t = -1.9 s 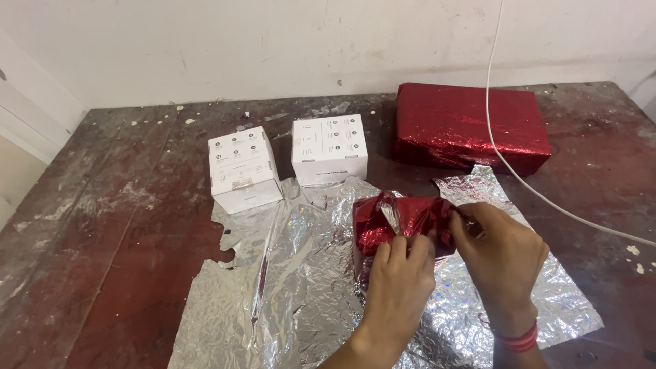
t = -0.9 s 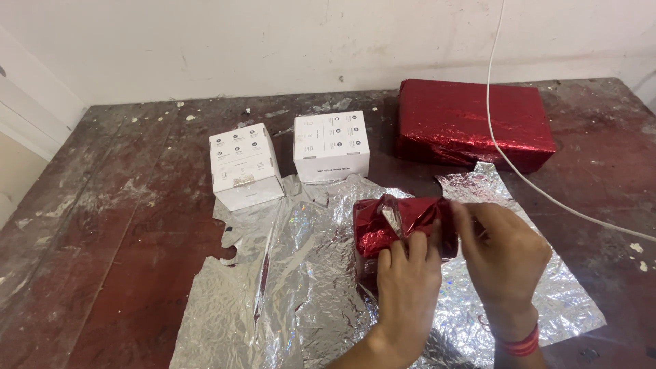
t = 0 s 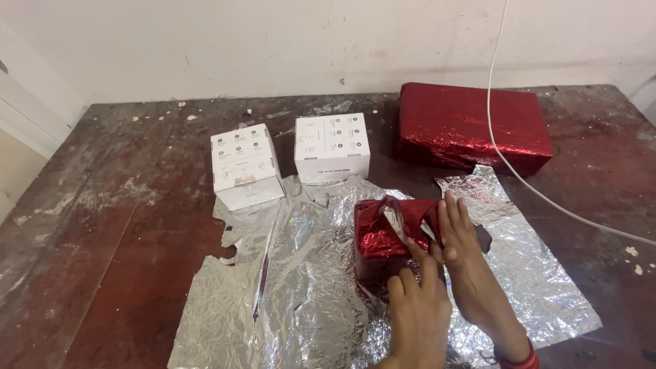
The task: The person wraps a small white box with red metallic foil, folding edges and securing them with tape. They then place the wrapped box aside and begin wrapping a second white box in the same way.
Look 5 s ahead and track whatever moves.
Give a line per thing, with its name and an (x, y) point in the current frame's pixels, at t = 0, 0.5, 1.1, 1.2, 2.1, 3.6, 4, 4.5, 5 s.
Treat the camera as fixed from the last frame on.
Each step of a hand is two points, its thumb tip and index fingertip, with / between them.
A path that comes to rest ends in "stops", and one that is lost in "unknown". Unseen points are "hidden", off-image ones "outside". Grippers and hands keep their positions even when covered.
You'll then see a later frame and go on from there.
left hand: (422, 301)/(423, 251) (431, 293)/(422, 257) (374, 233)/(328, 186) (389, 229)/(329, 167) (412, 234)/(340, 176) (382, 223)/(382, 216) (389, 239)/(373, 202) (389, 253)/(373, 223) (402, 258)/(393, 228)
right hand: (451, 249)/(445, 202) (429, 253)/(412, 211) (394, 279)/(408, 208) (393, 278)/(407, 210) (385, 284)/(386, 234) (381, 295)/(391, 234) (396, 304)/(389, 238) (425, 257)/(433, 215) (424, 255)/(413, 221)

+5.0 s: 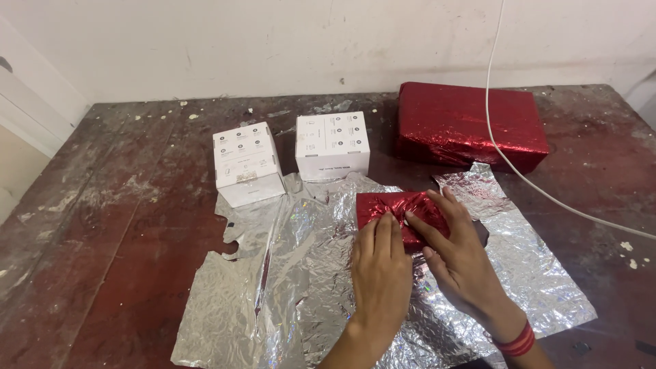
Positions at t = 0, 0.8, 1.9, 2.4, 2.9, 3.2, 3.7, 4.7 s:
piece of black tape: hidden hidden hidden hidden hidden (477, 236) (439, 210) (402, 206)
left hand: (401, 250)/(392, 221) (409, 252)/(407, 214) (419, 249)/(408, 215) (418, 249)/(408, 214) (419, 248)/(410, 215) (420, 247)/(412, 217) (420, 246)/(414, 218) (422, 247)/(406, 215)
right hand: (423, 246)/(412, 214) (440, 258)/(431, 222) unknown

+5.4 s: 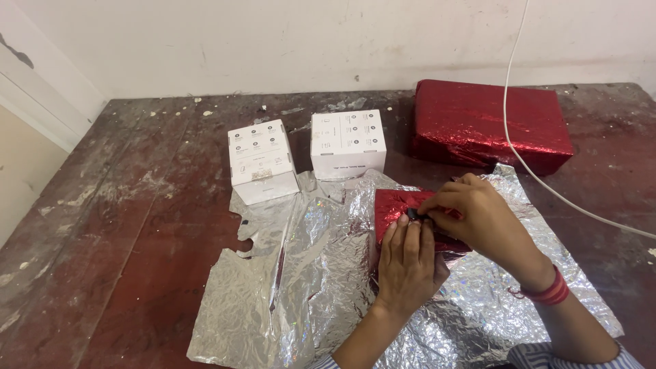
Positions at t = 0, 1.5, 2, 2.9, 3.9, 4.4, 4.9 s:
piece of black tape: (413, 214) (421, 214) (424, 215) (432, 216) stops
left hand: (439, 252)/(424, 222) (439, 253)/(429, 224) (427, 243)/(425, 211) (405, 234)/(419, 204) (403, 261)/(369, 179) (417, 260)/(393, 201) (404, 264)/(364, 206)
right hand: (432, 219)/(426, 206) (462, 229)/(437, 218) (465, 227)/(436, 220) (486, 231)/(454, 201) (444, 265)/(482, 191) (458, 259)/(443, 223) (455, 271)/(479, 224)

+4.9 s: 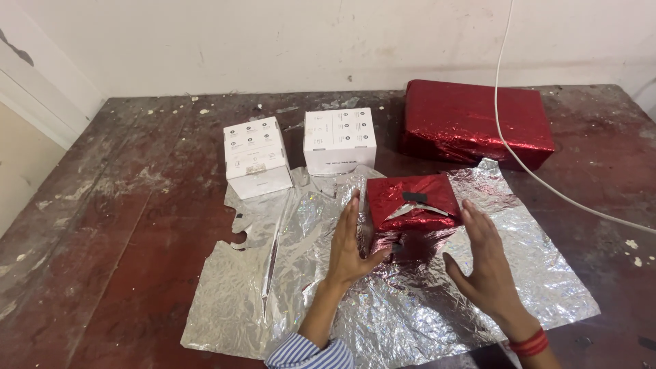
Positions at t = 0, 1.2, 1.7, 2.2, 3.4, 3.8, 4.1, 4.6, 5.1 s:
small box in red foil: (411, 215) (406, 216) (423, 216) (404, 223) (417, 234) (415, 234) (418, 232) stops
piece of black tape: hidden hidden hidden (360, 207) (399, 215) (399, 218) (413, 222) (475, 280) hidden
left hand: (393, 252)/(354, 197) (397, 265)/(364, 193) (339, 243)/(354, 192) (384, 257)/(326, 184) (406, 251)/(405, 205) (407, 252)/(403, 207) (407, 254)/(402, 208) (408, 250)/(393, 181) (411, 241)/(389, 165)
right hand: (442, 258)/(463, 210) (394, 251)/(359, 179) (457, 218)/(497, 168) (441, 259)/(448, 208) (410, 221)/(414, 209) (408, 216)/(415, 210) (421, 216)/(419, 215) (483, 293)/(480, 283) (490, 355)/(501, 344)

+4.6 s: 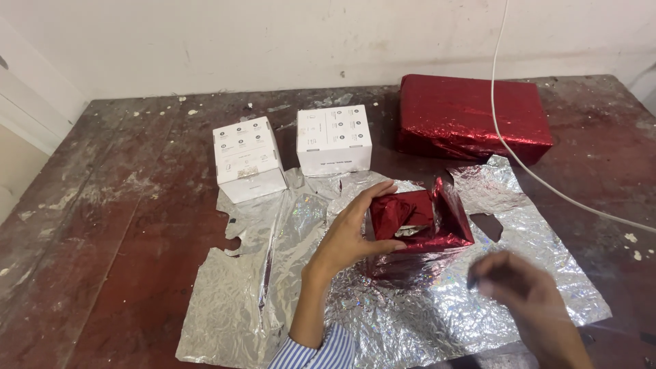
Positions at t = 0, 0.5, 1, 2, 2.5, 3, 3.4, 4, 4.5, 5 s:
small box in red foil: (417, 234) (418, 232) (419, 227) (421, 213) (423, 215) (422, 215) stops
left hand: (405, 252)/(388, 181) (408, 242)/(384, 165) (348, 200)/(309, 162) (439, 250)/(426, 207) (453, 249)/(434, 200) (459, 248)/(436, 202) (460, 250)/(449, 203) (463, 253)/(461, 207) (462, 248)/(453, 202) (454, 240)/(450, 199)
right hand: (481, 292)/(478, 282) (488, 350)/(499, 338) (497, 292)/(515, 272) (478, 229)/(488, 225) (454, 191)/(455, 174) (484, 175)/(509, 156) (486, 160)/(514, 146) (464, 193)/(518, 157) (435, 190)/(452, 155) (454, 207)/(509, 159)

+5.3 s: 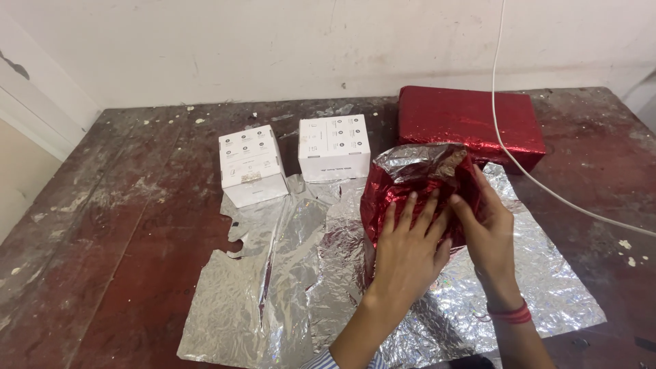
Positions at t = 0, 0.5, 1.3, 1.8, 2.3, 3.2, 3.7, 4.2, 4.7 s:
small box in red foil: (418, 217) (415, 217) (411, 220) (410, 222) (410, 225) (410, 237) (410, 230) stops
left hand: (448, 238)/(443, 206) (439, 220)/(437, 191) (425, 211)/(423, 212) (418, 243)/(408, 215) (417, 242)/(408, 211) (430, 187)/(462, 171) (400, 145)/(403, 135) (378, 206)/(350, 167) (378, 169)/(391, 195)
right hand: (457, 199)/(469, 169) (450, 215)/(449, 191) (446, 223)/(444, 199) (445, 223)/(445, 197) (439, 227)/(431, 200) (415, 258)/(417, 217) (414, 259)/(412, 211) (415, 256)/(412, 210) (409, 253)/(411, 206)

